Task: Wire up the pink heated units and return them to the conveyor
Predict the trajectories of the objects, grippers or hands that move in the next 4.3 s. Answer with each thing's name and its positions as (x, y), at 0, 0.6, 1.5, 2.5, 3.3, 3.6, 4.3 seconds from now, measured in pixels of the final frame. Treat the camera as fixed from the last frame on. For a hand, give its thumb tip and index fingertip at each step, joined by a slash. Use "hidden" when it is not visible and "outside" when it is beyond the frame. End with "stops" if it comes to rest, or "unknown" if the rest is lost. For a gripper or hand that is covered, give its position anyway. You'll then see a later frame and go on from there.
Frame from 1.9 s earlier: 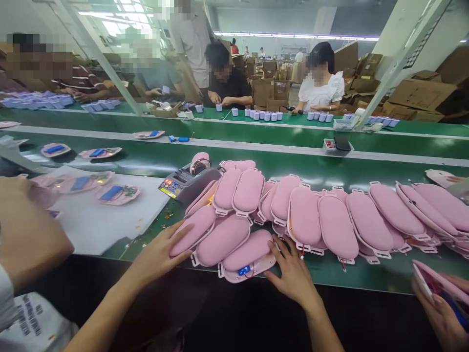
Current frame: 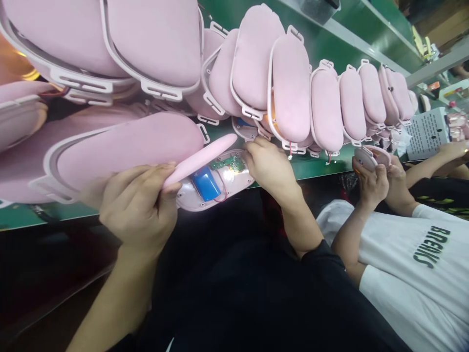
pink oval heated unit: (209, 174) (209, 175) (214, 173) stops
left hand: (174, 181)/(173, 162) (174, 183)/(175, 164) (179, 183)/(174, 165) (179, 182)/(172, 167) (185, 184)/(179, 169) (181, 190)/(179, 174) (184, 196)/(191, 189)
right hand: (243, 152)/(240, 152) (237, 173)/(233, 181) (234, 165)/(235, 169) (238, 162)/(236, 156) (240, 160)/(234, 165) (240, 160)/(235, 165) (240, 168)/(241, 168)

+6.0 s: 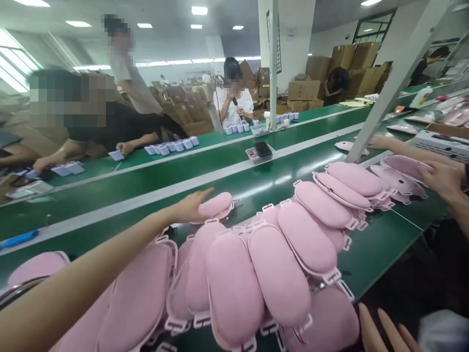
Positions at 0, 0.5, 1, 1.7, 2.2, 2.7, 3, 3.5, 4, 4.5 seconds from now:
pink oval heated unit: hidden (185, 195) outside outside outside outside outside outside outside outside

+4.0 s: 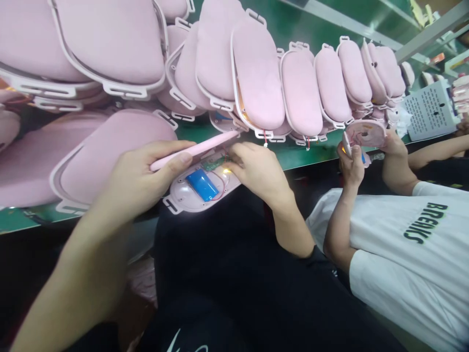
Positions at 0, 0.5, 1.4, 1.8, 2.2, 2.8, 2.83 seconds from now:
pink oval heated unit: (200, 171) (202, 161) (199, 154) stops
left hand: (196, 150)/(196, 146) (199, 168)/(194, 148) (209, 166)/(198, 143) (210, 167)/(199, 144) stops
right hand: (219, 160)/(223, 161) (194, 165)/(206, 177) (234, 157)/(229, 162) (231, 159)/(229, 163) (237, 158)/(228, 163) stops

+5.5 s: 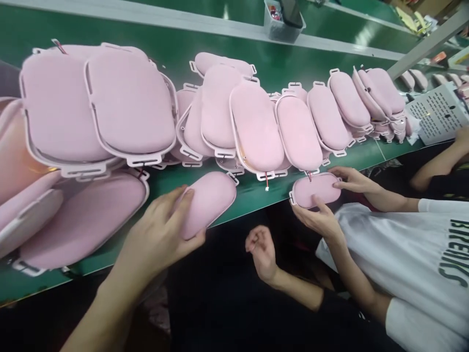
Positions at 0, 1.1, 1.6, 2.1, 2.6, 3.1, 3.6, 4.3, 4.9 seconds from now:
pink oval heated unit: (205, 203) (181, 208) (180, 209) (178, 211) (179, 210) (182, 209) (178, 214) (170, 212) (174, 211)
left hand: (198, 222)/(191, 186) (159, 213)/(163, 195) (163, 216)/(162, 195) (164, 217)/(164, 196) (164, 218)/(164, 196) (168, 216)/(164, 197) (167, 218)/(166, 198) (164, 213)/(163, 195) (163, 216)/(161, 198)

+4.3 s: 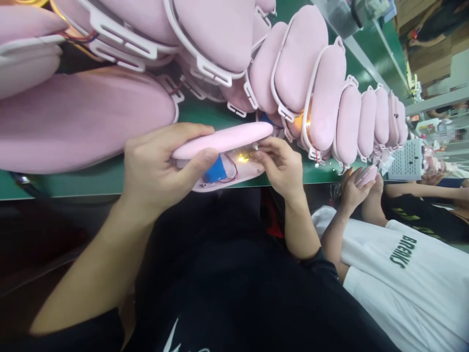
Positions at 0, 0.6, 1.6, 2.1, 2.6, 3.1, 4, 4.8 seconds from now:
pink oval heated unit: (224, 154) (223, 154) (200, 149) (216, 147) (218, 146) (219, 144) (256, 163) (368, 183)
left hand: (215, 152)/(217, 130) (215, 154)/(215, 133) (220, 158)/(217, 136) (217, 156)/(215, 137) (210, 150)/(209, 133) (207, 142)/(214, 128) (219, 188)/(239, 174) unknown

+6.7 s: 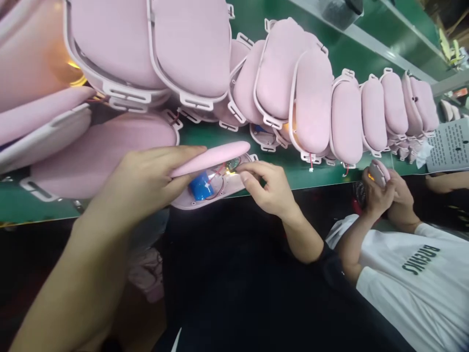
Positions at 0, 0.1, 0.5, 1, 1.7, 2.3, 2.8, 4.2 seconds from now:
pink oval heated unit: (213, 173) (212, 172) (213, 171) (215, 168) (213, 168) (211, 167) (224, 167) (227, 170)
left hand: (194, 164)/(205, 151) (194, 162)/(206, 151) (189, 162)/(204, 150) (190, 160)/(205, 149) (201, 159)/(206, 152) (194, 158)/(205, 149) (196, 165)/(209, 150) (202, 187)/(214, 165)
right hand: (239, 175)/(235, 174) (229, 169)/(233, 175) (229, 170)/(229, 174) (233, 162)/(227, 164) (230, 164)/(232, 167) (198, 178)/(200, 178) (234, 163)/(234, 168) (249, 183)/(241, 177)

